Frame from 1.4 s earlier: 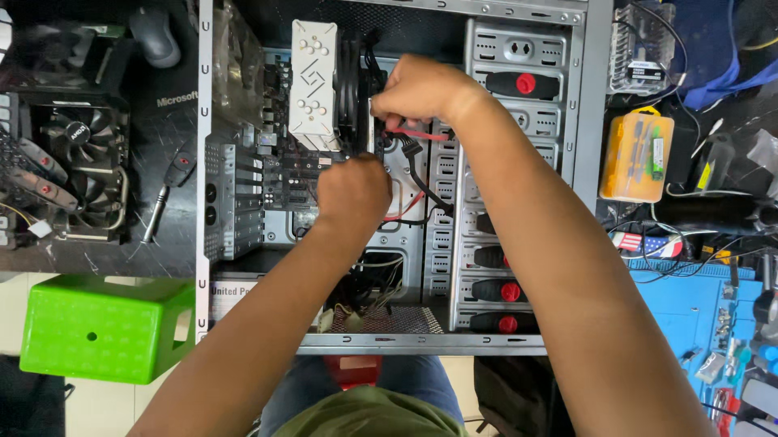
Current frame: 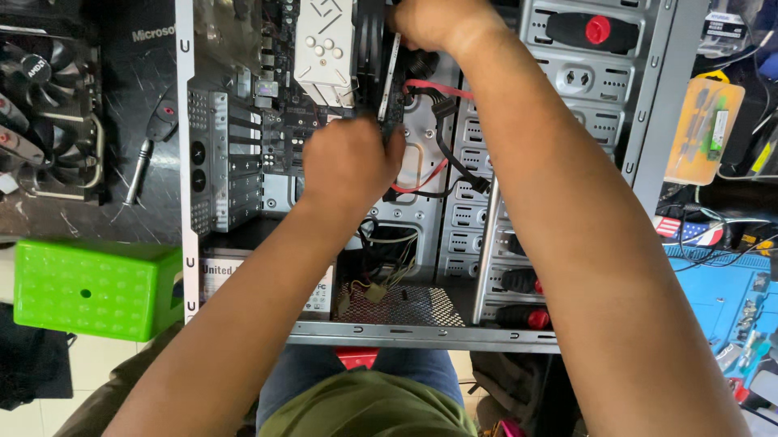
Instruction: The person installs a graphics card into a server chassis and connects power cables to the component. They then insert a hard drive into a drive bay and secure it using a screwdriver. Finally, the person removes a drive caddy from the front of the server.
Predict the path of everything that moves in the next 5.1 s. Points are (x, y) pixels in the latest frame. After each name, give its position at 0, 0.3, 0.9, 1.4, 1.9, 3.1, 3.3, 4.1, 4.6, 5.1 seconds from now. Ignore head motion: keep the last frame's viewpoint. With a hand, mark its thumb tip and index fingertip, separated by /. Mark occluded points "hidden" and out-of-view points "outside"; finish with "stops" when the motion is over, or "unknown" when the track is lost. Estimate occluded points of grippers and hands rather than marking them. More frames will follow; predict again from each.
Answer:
left hand: (400, 133)/(367, 150) (373, 135)/(373, 144) (384, 135)/(372, 146) (376, 134)/(375, 137) (372, 130)/(375, 131) (349, 170)/(364, 159) (359, 169)/(380, 158) (367, 159)/(368, 143) (371, 165)/(367, 148) (377, 168)/(372, 115)
right hand: (401, 30)/(409, 46) (397, 36)/(410, 52) (422, 22)/(406, 28) (423, 18)/(415, 27) (391, 32)/(403, 45) (395, 18)/(402, 28) (401, 29)/(407, 35) (394, 37)/(405, 29) (396, 39)/(402, 34) (399, 38)/(401, 40)

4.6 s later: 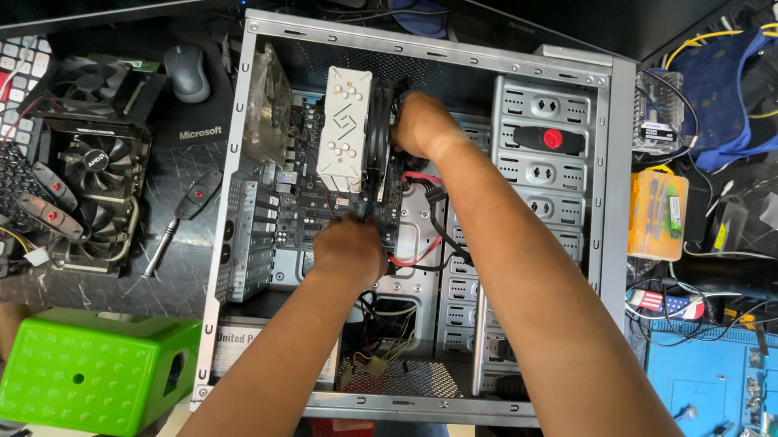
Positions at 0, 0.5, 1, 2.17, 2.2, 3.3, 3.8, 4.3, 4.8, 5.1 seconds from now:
left hand: (373, 244)/(369, 229) (379, 247)/(375, 202) stops
right hand: (395, 144)/(400, 140) (397, 143)/(399, 144) (403, 109)/(395, 115) (394, 115)/(389, 120) stops

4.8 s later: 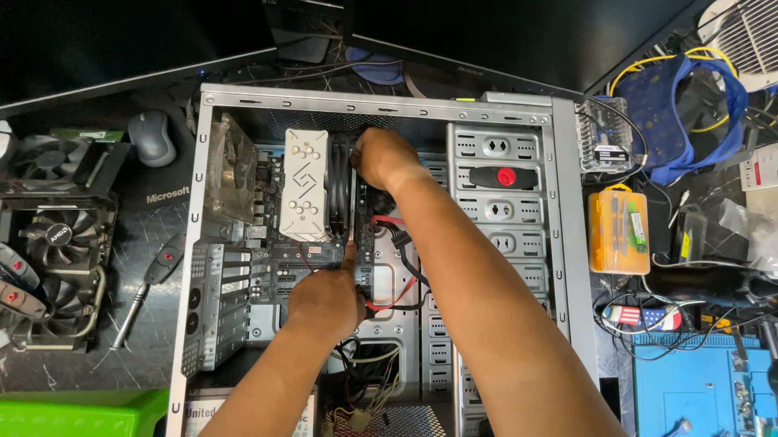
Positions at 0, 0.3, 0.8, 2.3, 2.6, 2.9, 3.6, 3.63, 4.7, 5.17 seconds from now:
right hand: (356, 162)/(353, 167) (357, 162)/(352, 166) (360, 163)/(354, 164) (379, 163)/(371, 169) (361, 154)/(366, 159) (355, 166)/(366, 169) (357, 165)/(360, 173) (357, 166)/(359, 173) (368, 165)/(375, 166) (354, 171)/(372, 178)

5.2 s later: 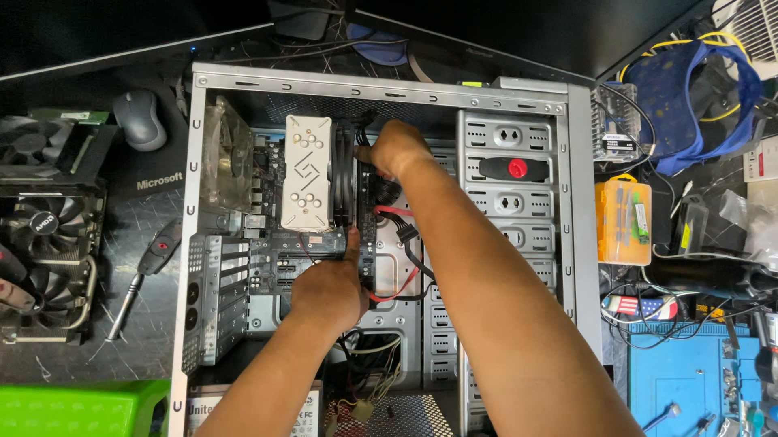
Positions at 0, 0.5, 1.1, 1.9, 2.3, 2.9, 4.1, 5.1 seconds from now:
left hand: (359, 293)/(350, 238) (364, 293)/(351, 239) (368, 296)/(351, 238) (343, 285)/(333, 252) (348, 288)/(332, 252) (344, 289)/(337, 272) (349, 283)/(348, 268) (369, 291)/(352, 236)
right hand: (357, 159)/(375, 167) (368, 151)/(380, 153) (374, 161)/(381, 159) (352, 237)/(377, 172) (346, 238)/(373, 173) (349, 235)/(369, 172) (372, 175)/(377, 175) (377, 175)/(381, 177)

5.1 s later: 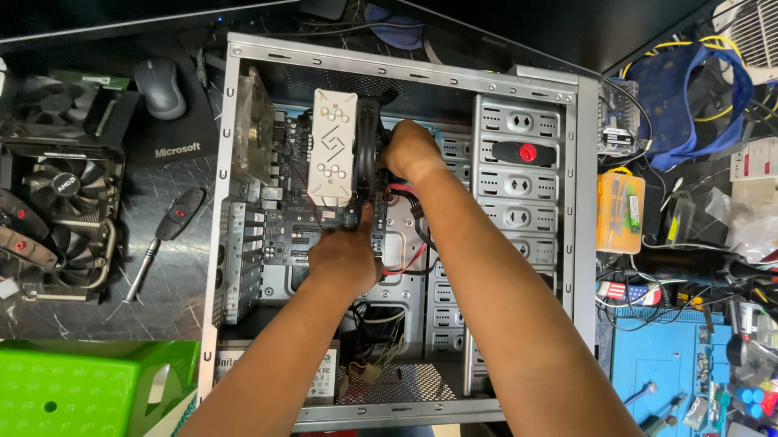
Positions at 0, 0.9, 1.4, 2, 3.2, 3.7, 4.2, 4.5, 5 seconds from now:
black SATA power cable: (421, 233) (421, 233) (421, 233) (421, 233) (429, 234) (411, 217) (424, 208) stops
left hand: (381, 264)/(365, 212) (362, 282)/(343, 268) (346, 279)/(325, 273) (346, 271)/(326, 271) (346, 267)/(328, 270) (336, 275)/(329, 280) (338, 274)/(340, 268) (309, 328)/(316, 306) (213, 418)/(201, 382)
right hand: (392, 155)/(395, 157) (418, 195)/(398, 164) (397, 178)/(393, 166) (404, 178)/(411, 162) (439, 214)/(437, 215) (439, 257)/(433, 258) (399, 265)/(401, 251) (423, 287)/(416, 277) (443, 307)/(450, 297)

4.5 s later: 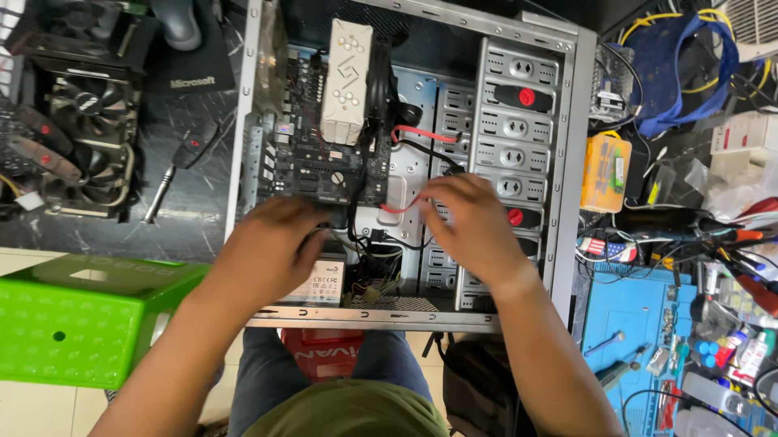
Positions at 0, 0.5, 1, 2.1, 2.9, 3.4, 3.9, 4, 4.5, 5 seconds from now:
black drive caddy with fan and hard drive: (85, 33) (85, 33) (85, 33) (109, 43) (36, 184) (160, 276) (416, 195) (468, 180) (468, 127) (414, 156)
left hand: (320, 235)/(327, 218) (235, 304)/(225, 270) (176, 349)/(179, 331) (131, 357)/(137, 341) outside outside (298, 269)/(338, 181) (332, 240)/(374, 163) (361, 126)/(340, 15) (366, 177)/(354, 108)
right hand: (423, 205)/(417, 197) (440, 224)/(446, 214) (105, 68)/(119, 62) (151, 39)/(149, 52) (123, 159)/(112, 165) (272, 254)/(254, 255) (501, 234)/(475, 190) (539, 233)/(515, 188) (558, 94)/(524, 82) (441, 143)/(450, 128)

